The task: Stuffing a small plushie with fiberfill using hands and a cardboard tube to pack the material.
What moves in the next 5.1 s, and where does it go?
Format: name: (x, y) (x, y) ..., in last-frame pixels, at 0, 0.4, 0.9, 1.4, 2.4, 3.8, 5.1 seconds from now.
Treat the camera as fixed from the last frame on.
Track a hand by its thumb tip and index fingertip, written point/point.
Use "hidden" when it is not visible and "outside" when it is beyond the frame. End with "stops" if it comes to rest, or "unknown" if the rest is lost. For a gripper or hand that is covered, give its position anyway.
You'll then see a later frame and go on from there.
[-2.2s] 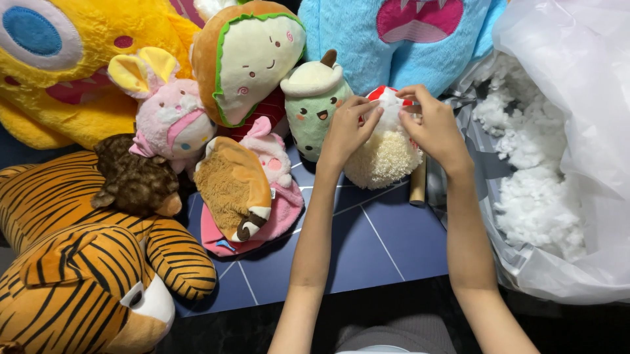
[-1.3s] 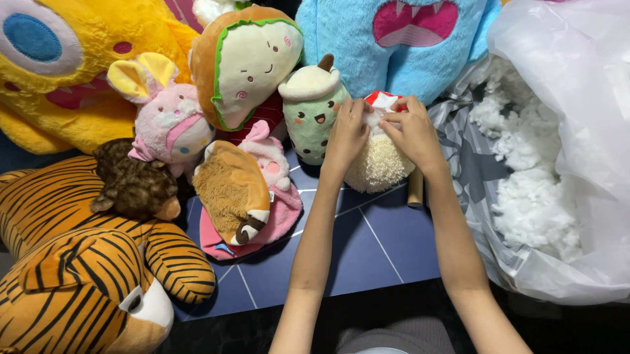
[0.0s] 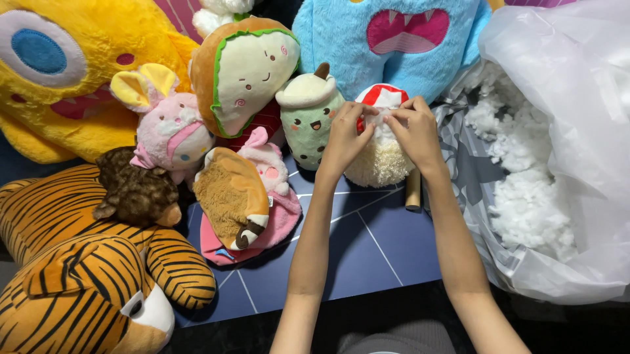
right hand: (384, 118)/(387, 113) (374, 130)/(387, 119) (380, 129)/(383, 120) (399, 111)/(407, 103) (448, 106)/(450, 99) (372, 132)/(371, 130) (438, 139)/(421, 135)

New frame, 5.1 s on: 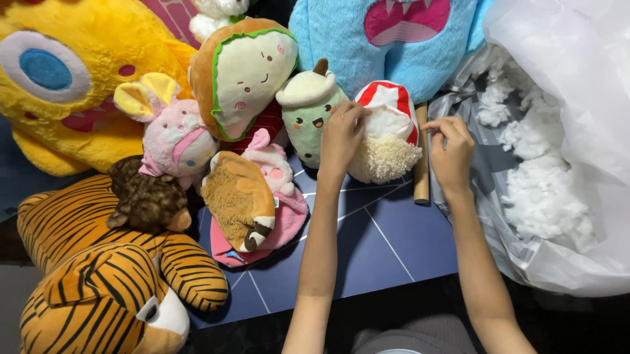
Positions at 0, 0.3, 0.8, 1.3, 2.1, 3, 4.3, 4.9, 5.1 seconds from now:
brown cardboard tube: (421, 154) (423, 150) (482, 152) (400, 131) (375, 152) (405, 159) (404, 151) (413, 142) (412, 148)
left hand: (363, 123)/(371, 117) (362, 121)/(368, 114) (359, 121)/(358, 109) (363, 126)/(361, 122) (366, 123)/(363, 123) (367, 121)/(362, 118) (363, 123)/(376, 110) (363, 124)/(376, 101) (364, 125)/(374, 104)
right hand: (440, 132)/(422, 129) (426, 193)/(413, 180) (487, 131)/(492, 145) (423, 126)/(423, 142) (437, 142)/(436, 158) (450, 172)/(448, 181) (410, 163)/(412, 170) (428, 145)/(426, 150) (429, 149)/(429, 155)

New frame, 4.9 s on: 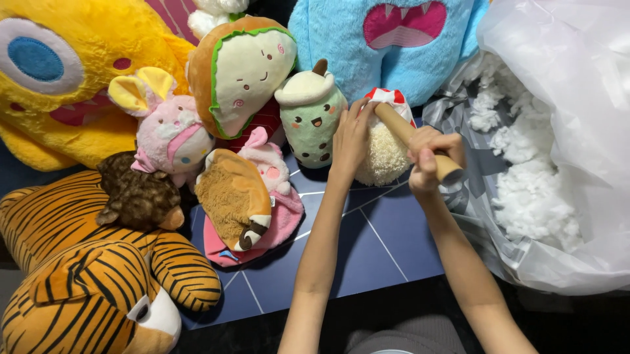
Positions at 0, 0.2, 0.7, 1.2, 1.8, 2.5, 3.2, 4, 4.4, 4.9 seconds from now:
brown cardboard tube: hidden hidden hidden (383, 146) (470, 146) (434, 142) (412, 170) stops
white fiberfill tuft: (484, 112) (484, 112) (484, 112) (484, 112) (484, 112) (484, 112) (491, 104) (433, 96) (409, 105) (380, 117)
right hand: (427, 147)/(424, 152) (428, 150)/(427, 157) (424, 137)/(421, 144) (399, 134)/(397, 144) (496, 149)/(499, 148) (427, 182)/(424, 156) (466, 122)/(478, 102) (430, 105)/(438, 88) (378, 117)/(379, 111) (381, 121)/(379, 116)

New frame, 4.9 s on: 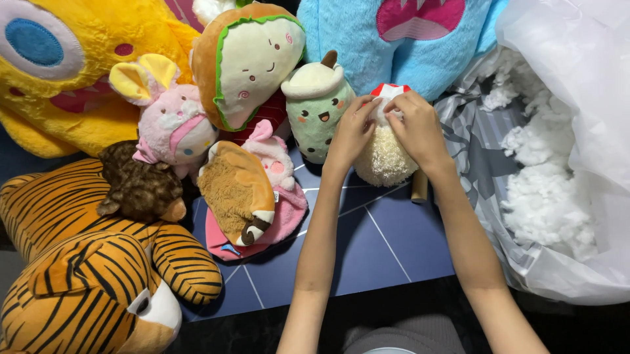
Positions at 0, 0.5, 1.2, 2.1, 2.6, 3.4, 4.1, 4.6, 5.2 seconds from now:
large white fiberfill clump: (537, 140) (537, 140) (537, 140) (481, 122) (471, 124) (474, 111) (468, 116) (480, 120) (480, 120)
white fiberfill tuft: hidden hidden hidden hidden hidden hidden (492, 121) (396, 106) (394, 104)
left hand: (372, 125)/(382, 101) (375, 129)/(390, 107) (371, 124)/(383, 104) (371, 127)/(384, 106) (370, 127)/(385, 107) (370, 125)/(384, 103) (370, 124)/(382, 98) (375, 128)/(381, 104) (381, 114)/(380, 119)
right hand: (388, 118)/(387, 113) (389, 108)/(398, 98) (463, 123)/(494, 95) (471, 123)/(486, 112) (477, 112)/(495, 89) (479, 124)/(483, 118) (489, 118)/(496, 110) (408, 107)/(403, 97) (397, 128)/(389, 119)

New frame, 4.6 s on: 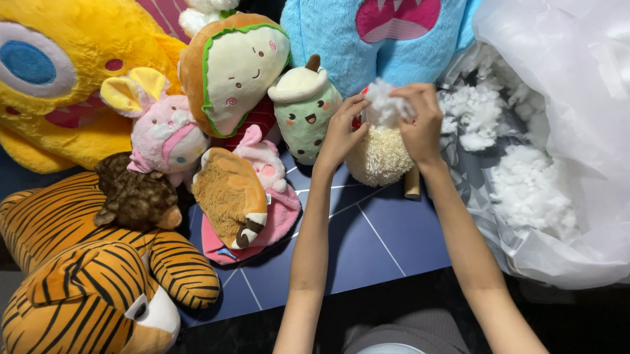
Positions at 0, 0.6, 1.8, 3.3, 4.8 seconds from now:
red and white popcorn plushie: (379, 141) (375, 140) (377, 138) (388, 134) (375, 127)
brown cardboard tube: (412, 179) (412, 179) (412, 179) (433, 140) (406, 129)
white fiberfill tuft: (386, 102) (384, 101) (375, 114) hidden hidden
left hand: (366, 125)/(372, 101) (371, 111)/(371, 116) (365, 124)/(368, 116) (363, 116)/(367, 106) (368, 114)/(374, 112)
right hand: (398, 103)/(392, 93) (388, 125)/(379, 116) (382, 108)/(378, 102) (424, 164)/(427, 149) (406, 119)/(404, 136)

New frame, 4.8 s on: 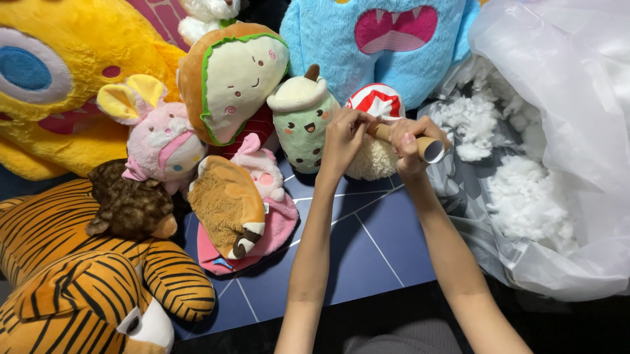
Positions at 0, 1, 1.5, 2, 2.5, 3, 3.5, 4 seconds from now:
brown cardboard tube: (406, 139) (403, 132) (446, 132) (400, 128) (437, 129) (415, 121) (446, 127) (423, 137)
left hand: (367, 122)/(372, 121) (370, 138)/(384, 123) (366, 132)/(378, 108) (366, 138)/(380, 116) (363, 131)/(374, 105) (367, 137)/(383, 112) (364, 132)/(377, 103) (363, 133)/(376, 103)
right hand: (405, 129)/(403, 145) (400, 118)/(397, 136) (491, 119)/(477, 140) (396, 109)/(394, 127) (482, 114)/(471, 131) (421, 101)/(417, 119) (489, 115)/(475, 135) (443, 130)/(440, 146)

